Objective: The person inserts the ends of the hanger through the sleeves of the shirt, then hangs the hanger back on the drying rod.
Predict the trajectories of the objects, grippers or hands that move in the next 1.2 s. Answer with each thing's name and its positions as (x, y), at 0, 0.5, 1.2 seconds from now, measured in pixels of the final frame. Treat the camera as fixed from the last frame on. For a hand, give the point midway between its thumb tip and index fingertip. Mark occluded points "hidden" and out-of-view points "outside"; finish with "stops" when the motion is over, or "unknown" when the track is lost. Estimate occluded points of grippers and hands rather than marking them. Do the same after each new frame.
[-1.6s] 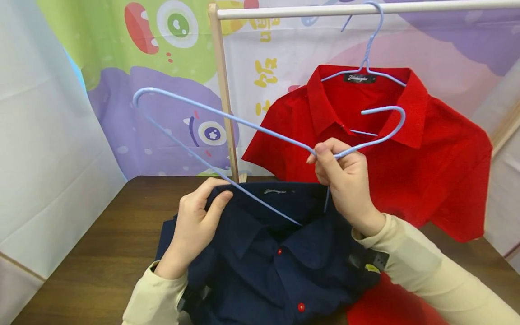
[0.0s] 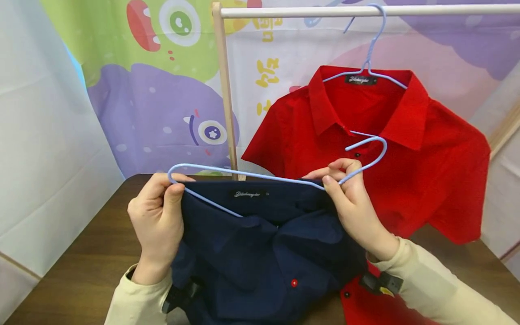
left hand: (189, 179) (184, 183) (236, 193)
right hand: (323, 174) (321, 191) (322, 179)

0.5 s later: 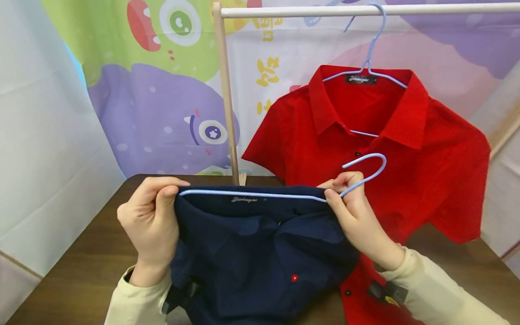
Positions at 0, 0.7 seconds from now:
left hand: (185, 182) (237, 192)
right hand: (322, 190) (323, 178)

